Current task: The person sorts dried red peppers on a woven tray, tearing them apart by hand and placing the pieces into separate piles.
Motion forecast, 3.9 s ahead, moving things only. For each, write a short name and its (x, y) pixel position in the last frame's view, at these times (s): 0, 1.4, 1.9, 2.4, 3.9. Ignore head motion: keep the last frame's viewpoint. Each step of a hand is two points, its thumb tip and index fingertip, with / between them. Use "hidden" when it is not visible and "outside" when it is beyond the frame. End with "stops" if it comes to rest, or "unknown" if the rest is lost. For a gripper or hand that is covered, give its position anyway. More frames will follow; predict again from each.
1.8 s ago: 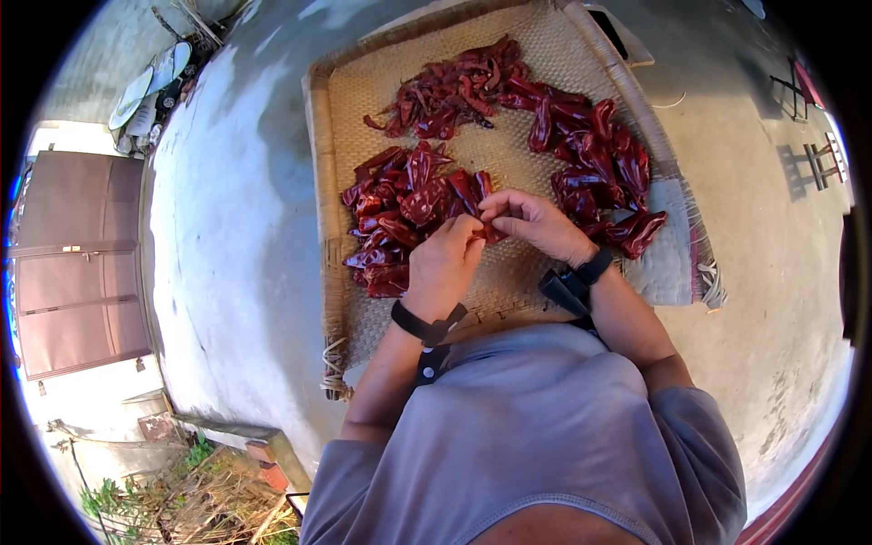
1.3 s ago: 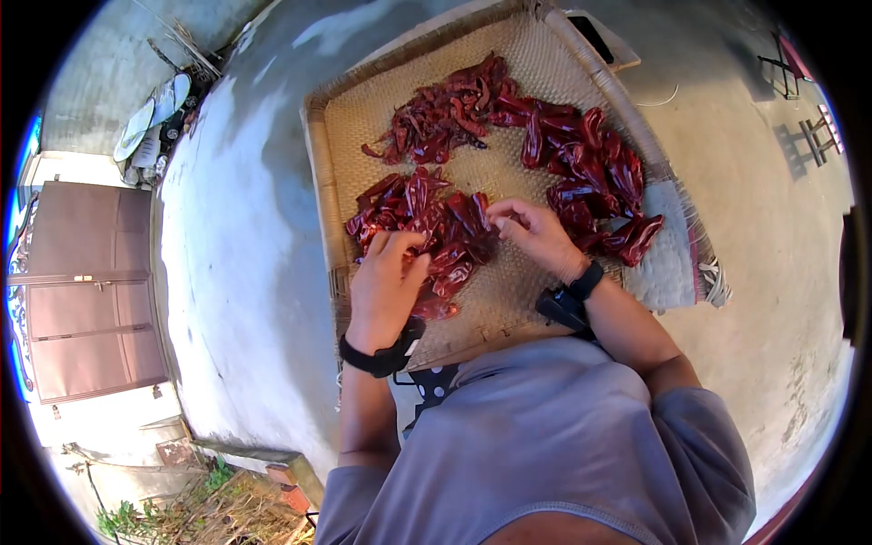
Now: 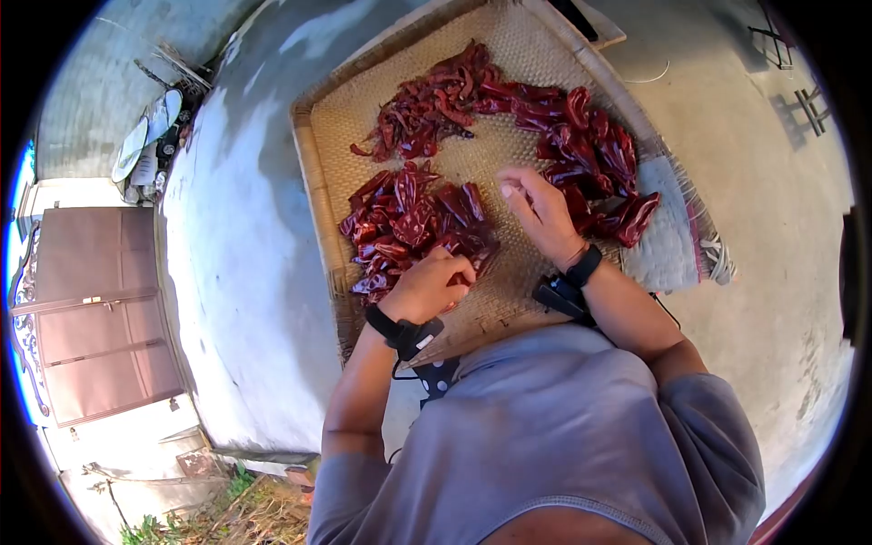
long glossy red pepper: (493, 105) hidden (491, 173) (412, 203) hidden
left hand: (462, 291)/(466, 278) (480, 113)/(482, 91) (498, 198)/(492, 171) (419, 220)/(406, 214) (532, 132)/(533, 107)
right hand: (506, 191)/(503, 177) (509, 200)/(504, 187) (514, 177)/(504, 178) (476, 262)/(476, 252) (481, 239)/(481, 230)

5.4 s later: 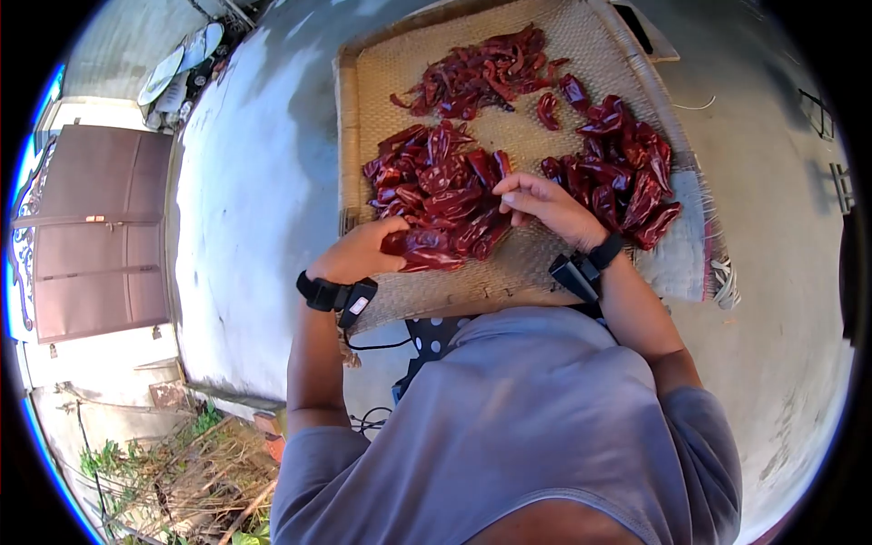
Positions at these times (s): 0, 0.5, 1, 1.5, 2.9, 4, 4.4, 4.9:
broad dark red pepper: (420, 243) (441, 232) (441, 232) hidden hidden hidden hidden hidden
left hand: (401, 266)/(405, 230) (428, 233)/(420, 234) (435, 210)/(435, 175) (554, 116)/(566, 77) (406, 201)/(402, 182) (393, 120)/(413, 128) (496, 166)/(502, 150) (492, 161)/(494, 153)
right hand: (508, 197)/(497, 196) (503, 206)/(489, 201) (509, 193)/(495, 190) (508, 201)/(496, 197) (468, 233)/(461, 213) (438, 259)/(433, 228) (451, 258)/(457, 256) (615, 135)/(607, 100)

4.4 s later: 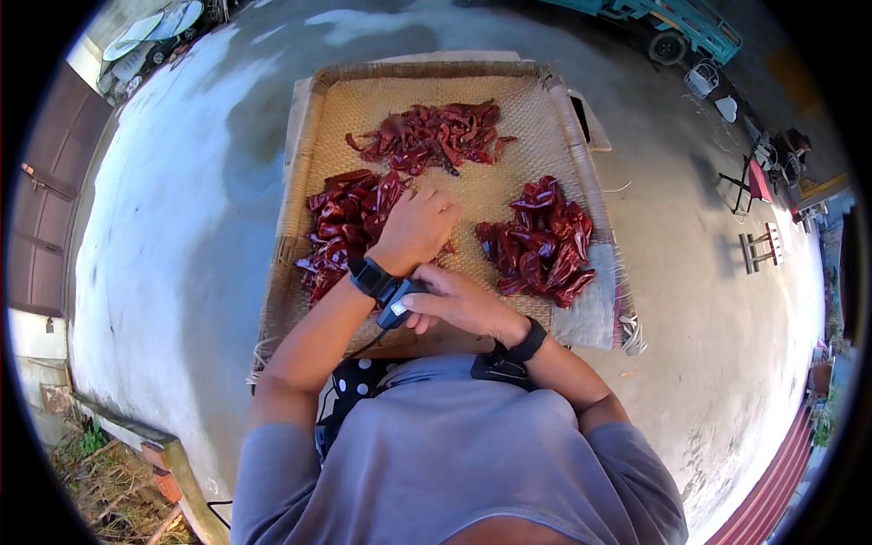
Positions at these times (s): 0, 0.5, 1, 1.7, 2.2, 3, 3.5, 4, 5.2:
pointed dark red pepper: (537, 195) (535, 197) (503, 186) (442, 259) (445, 260) hidden hidden hidden hidden
stubby red pepper piece: hidden hidden hidden hidden (519, 192) (524, 192) (481, 155) (481, 155) (485, 203)
left hand: (448, 222)/(457, 208) (439, 217)/(441, 210) (439, 216)/(442, 209) (436, 220)/(433, 214) (439, 222)/(436, 217) (452, 244)/(447, 233) (443, 222)/(439, 209) (448, 235)/(445, 227) (444, 213)/(441, 198)
right hand: (404, 298)/(404, 298) (547, 210)/(546, 179) (504, 201)/(513, 174) (469, 267)/(463, 242) (448, 274)/(449, 246) (542, 201)/(550, 192) (440, 262)/(447, 255) (524, 185)/(532, 171) (464, 217)/(465, 216)

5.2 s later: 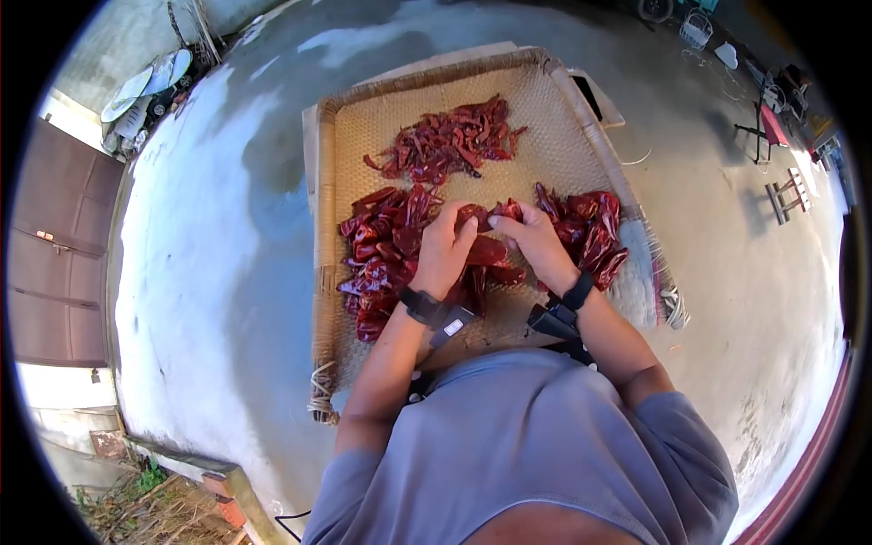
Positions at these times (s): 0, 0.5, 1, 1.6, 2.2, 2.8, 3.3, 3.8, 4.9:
rounded red pepper piece: (471, 218) (402, 261) hidden hidden hidden hidden hidden hidden hidden
long wrinkled red pepper: hidden (547, 203) (543, 197) (535, 195) (485, 231) (408, 234) hidden hidden hidden
small red pepper piece: hidden hidden hidden hidden (488, 207) (497, 210) (510, 179) (502, 246) hidden
left hand: (471, 221)/(467, 206) (407, 263)/(400, 245) (484, 246)/(489, 235) (470, 248)/(473, 237) (469, 245)/(475, 243) (401, 237)/(387, 216) (498, 268)/(503, 252) (491, 266)/(493, 252) (451, 281)/(439, 255)
right hand: (492, 222)/(492, 220) (464, 275)/(458, 252) (549, 204)/(552, 190) (541, 198)/(546, 187) (505, 225)/(503, 215) (501, 223)/(508, 209) (507, 191)/(511, 184) (511, 241)/(505, 232) (508, 234)/(517, 211)

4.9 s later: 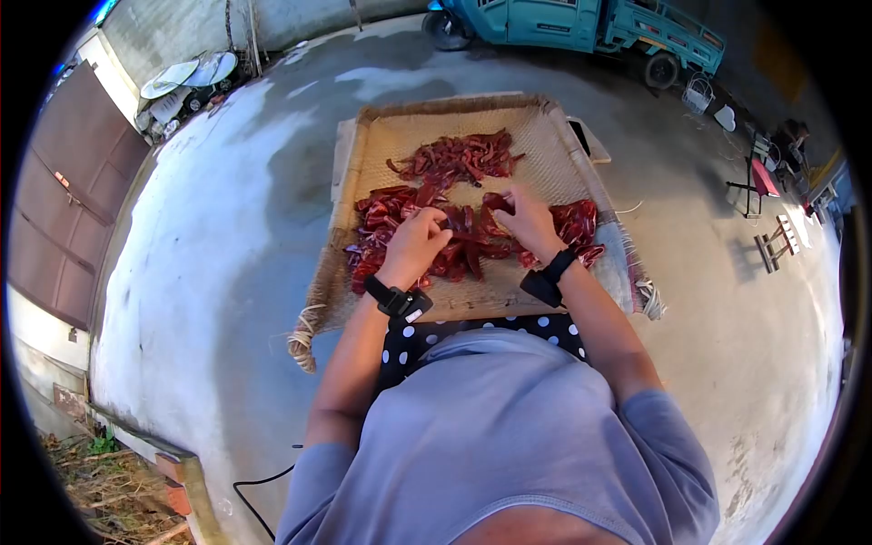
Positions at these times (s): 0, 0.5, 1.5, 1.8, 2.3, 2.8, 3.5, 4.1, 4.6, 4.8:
flat dark red pepper: (497, 203) (486, 223) (486, 223) (486, 223) (486, 223) (486, 223) hidden hidden hidden hidden
left hand: (447, 237)/(440, 217) (418, 220)/(405, 214) (477, 243)/(471, 234) (410, 221)/(399, 217) (480, 245)/(477, 234) (437, 214)/(430, 206) (454, 227)/(454, 226) (445, 230)/(440, 208) (437, 224)/(435, 211) (439, 224)/(437, 215)
right hand: (498, 212)/(506, 195) (531, 245)/(529, 225) (505, 251)/(503, 234) (527, 255)/(531, 240) (523, 236)/(519, 224) (509, 232)/(509, 224) (476, 235)/(478, 229) (506, 241)/(501, 228) (509, 223)/(511, 222) (489, 227)/(490, 222)

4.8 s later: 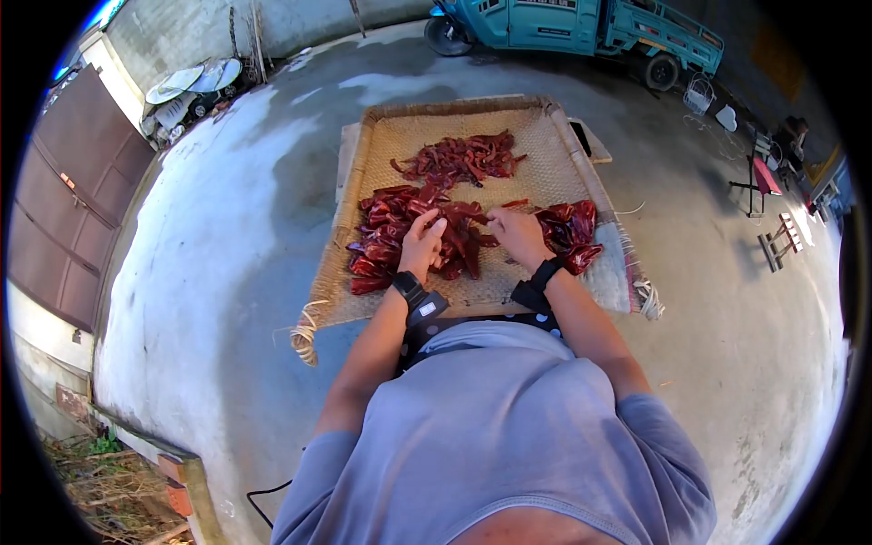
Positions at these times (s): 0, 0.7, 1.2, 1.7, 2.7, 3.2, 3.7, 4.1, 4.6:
tapered purplish red pepper: (517, 258) (520, 257) (458, 235) (449, 235) hidden hidden hidden hidden hidden
shiny crimson pepper: hidden hidden hidden hidden (469, 190) (429, 216) (439, 216) (426, 208) hidden
narrow dark red pepper: hidden hidden hidden hidden hidden hidden (533, 222) (531, 219) (485, 199)
left hand: (441, 221)/(439, 213) (435, 225)/(437, 218) (445, 224)/(448, 227) (433, 221)/(428, 206) (443, 225)/(436, 209) (432, 222)/(424, 213) (444, 227)/(444, 223) (416, 214)/(398, 197) (443, 223)/(442, 213)
right hand: (490, 225)/(491, 219) (534, 263)/(529, 250) (473, 239)/(470, 231) (510, 216)/(510, 194) (477, 202)/(472, 198) (474, 219)/(469, 215) (446, 208)/(445, 204) (549, 214)/(551, 205) (492, 208)/(492, 198)

